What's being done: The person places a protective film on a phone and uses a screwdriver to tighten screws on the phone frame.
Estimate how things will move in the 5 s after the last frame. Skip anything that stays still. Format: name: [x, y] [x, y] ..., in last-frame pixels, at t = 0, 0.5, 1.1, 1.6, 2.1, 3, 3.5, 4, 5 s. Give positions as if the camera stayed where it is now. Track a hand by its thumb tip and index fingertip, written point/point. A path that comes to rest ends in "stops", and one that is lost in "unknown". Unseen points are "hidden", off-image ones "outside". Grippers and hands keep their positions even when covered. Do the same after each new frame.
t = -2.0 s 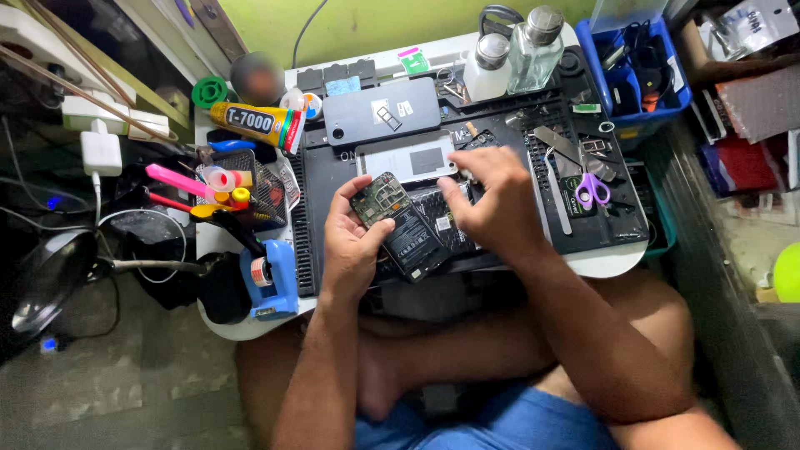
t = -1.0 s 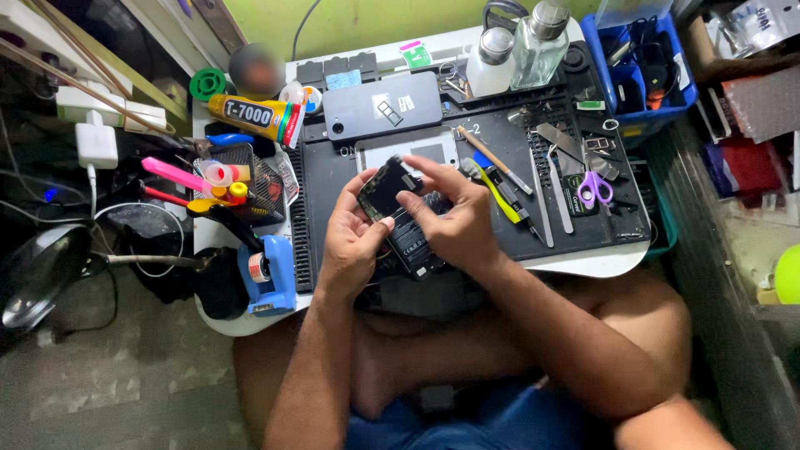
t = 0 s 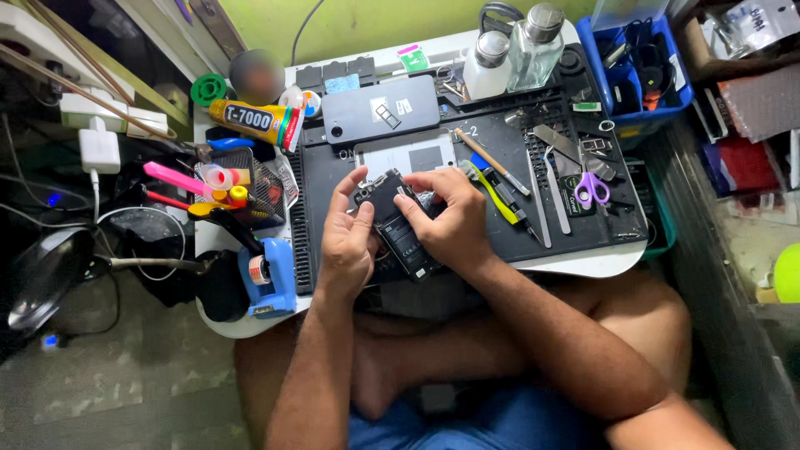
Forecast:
opened phone body with battery: [402, 226] [409, 239] [410, 246] [416, 244] [412, 244] [412, 223] [409, 233] [408, 241] [406, 243]
black motherboard cover plate: [382, 195] [396, 208] [401, 215] [407, 214] [404, 213] [410, 191] [404, 198] [409, 205] [405, 207]
left hand: [365, 207]/[364, 176] [379, 213]/[383, 182] [389, 203]/[402, 203] [384, 194]/[408, 199] [396, 202]/[404, 199] [406, 218]/[404, 220] [394, 211]/[395, 218] [406, 213]/[405, 217] [400, 219]/[404, 213]
right hand: [397, 195]/[404, 180] [413, 182]/[408, 192] [410, 183]/[410, 200] [420, 185]/[421, 200] [420, 190]/[415, 201] [431, 179]/[422, 176] [425, 189]/[419, 190] [416, 205]/[417, 188] [410, 201]/[406, 181]

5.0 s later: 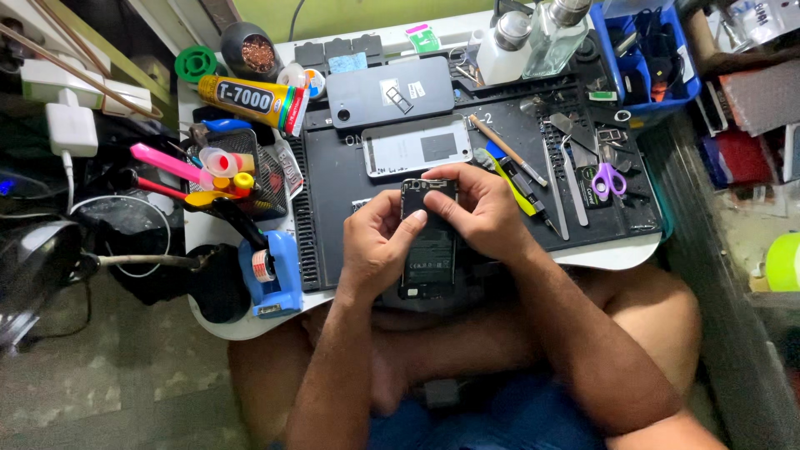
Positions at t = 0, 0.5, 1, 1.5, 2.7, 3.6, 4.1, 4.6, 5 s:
opened phone body with battery: [428, 239] [401, 208] [431, 216] [439, 226] [431, 220] [421, 221] stops
black motherboard cover plate: [428, 200] [373, 180] [406, 214] [401, 226] [400, 222] hidden hidden hidden hidden
black precision screwdriver: [538, 209] [538, 209] [538, 209] hidden [543, 130] [412, 134] [405, 136] [426, 126] [459, 121]
left hand: [418, 213]/[421, 206] [367, 189]/[373, 192] [362, 218]/[356, 232] [376, 222]/[374, 199] [437, 251]/[400, 195] [382, 191]/[369, 159] [380, 191]/[368, 159] [375, 191]/[364, 160] [411, 179]/[398, 145]
right hand: [428, 193]/[424, 172] [440, 192]/[440, 174] [443, 250]/[445, 209] [499, 161]/[493, 154] [545, 137]/[538, 115] [404, 149]/[418, 105] [396, 152]/[410, 110] [424, 133]/[446, 94] [454, 126]/[481, 91]

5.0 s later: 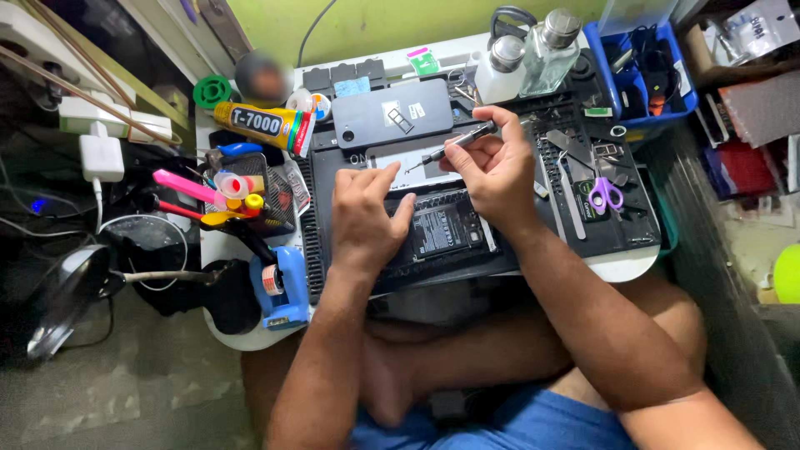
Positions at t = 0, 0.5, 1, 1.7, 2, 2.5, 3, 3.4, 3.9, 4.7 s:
black precision screwdriver: [454, 144] [476, 142] [474, 145] [475, 145] [474, 145] [476, 146] [477, 144] [475, 147] [475, 147] [463, 152]
left hand: [411, 197]/[398, 165] [416, 197]/[416, 175] [401, 202]/[409, 185] [400, 203]/[401, 192] [397, 197]/[406, 195] [379, 201]/[378, 193] [386, 194]/[375, 197] [380, 200]/[378, 201] [376, 198]/[379, 179] [420, 174]/[415, 173]
right hand: [451, 148]/[476, 114] [468, 147]/[498, 111] [468, 148]/[498, 113] [469, 150]/[498, 115] [467, 150]/[495, 114] [472, 150]/[500, 115] [473, 147]/[503, 114] [473, 148]/[502, 114] [470, 151]/[498, 115] [459, 161]/[476, 123]

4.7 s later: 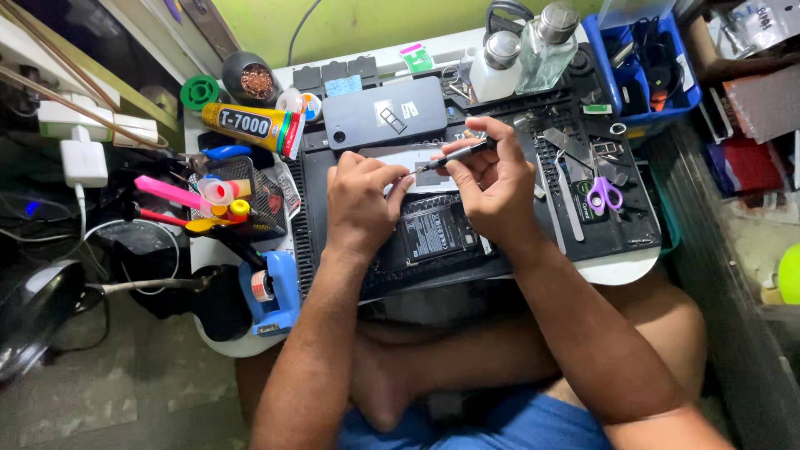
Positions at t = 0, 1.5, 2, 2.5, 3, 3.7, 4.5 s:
black precision screwdriver: [454, 155] [454, 161] [453, 166] [457, 164] [505, 149] [482, 172] [465, 180]
left hand: [412, 175]/[408, 175] [405, 181]/[398, 180] [407, 187]/[402, 186] [421, 191]/[407, 162] [465, 266]/[436, 205] [456, 259]/[434, 205] [382, 177]/[384, 173]
right hand: [451, 162]/[469, 123] [445, 168]/[467, 128] [446, 171]/[463, 133] [443, 171]/[479, 118] [494, 157]/[558, 71] [464, 187]/[483, 130] [456, 186]/[440, 171]

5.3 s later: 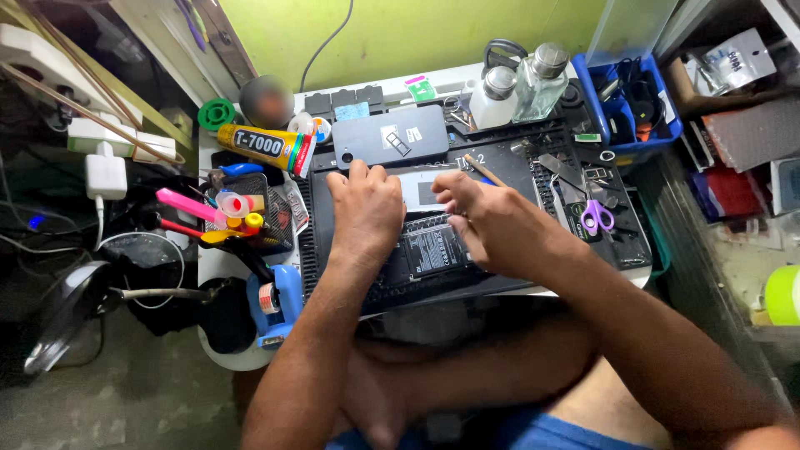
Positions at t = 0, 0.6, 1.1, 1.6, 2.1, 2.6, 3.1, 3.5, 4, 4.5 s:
opened phone body with battery: [428, 251] [428, 251] [428, 251] [428, 251] [428, 251] [428, 251] [428, 251] [428, 251] [446, 254] [449, 254]
black precision screwdriver: [465, 202] [465, 203] [465, 205] [465, 206] [466, 197] [483, 185] [494, 189] [495, 190] [515, 198] [508, 218]
left hand: [391, 197]/[389, 198] [411, 206]/[405, 207] [437, 217]/[437, 214] [439, 217]/[440, 208] [439, 215]/[437, 206] [438, 216]/[441, 209] [443, 218]/[445, 213] [442, 219]/[444, 211] [449, 233]/[453, 205] [461, 234]/[455, 223]
right hand: [446, 213]/[431, 190] [453, 210]/[452, 199] [450, 212]/[443, 199] [447, 218]/[444, 187] [454, 210]/[457, 188] [467, 190]/[473, 164] [486, 182]/[501, 162] [487, 183]/[501, 161] [491, 202]/[510, 166] [494, 225]/[492, 193]

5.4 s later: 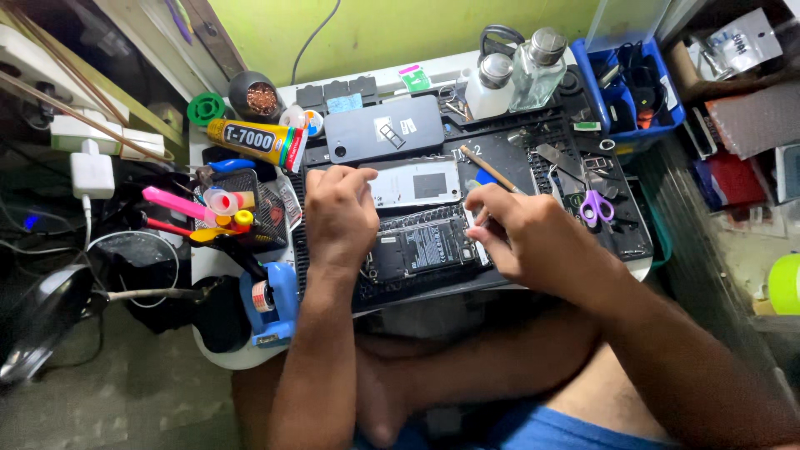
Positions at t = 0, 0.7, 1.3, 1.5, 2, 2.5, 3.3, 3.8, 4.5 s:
black precision screwdriver: [484, 224] [481, 222] [477, 224] [478, 222] [480, 216] hidden hidden [496, 207] [532, 220]
left hand: [362, 187]/[375, 176] [383, 191]/[385, 186] [385, 192]/[381, 186] [395, 194]/[388, 187] [401, 191]/[399, 189] [401, 189]/[394, 192] [369, 156]/[376, 167] [430, 202]/[434, 206] [458, 223]/[454, 228]
right hand: [474, 230]/[467, 209] [470, 231]/[461, 197] [469, 230]/[451, 198] [468, 230]/[458, 203] [469, 228]/[461, 198] [467, 232]/[456, 205] [474, 231]/[466, 208] [478, 224]/[479, 157] [516, 224]/[571, 188]

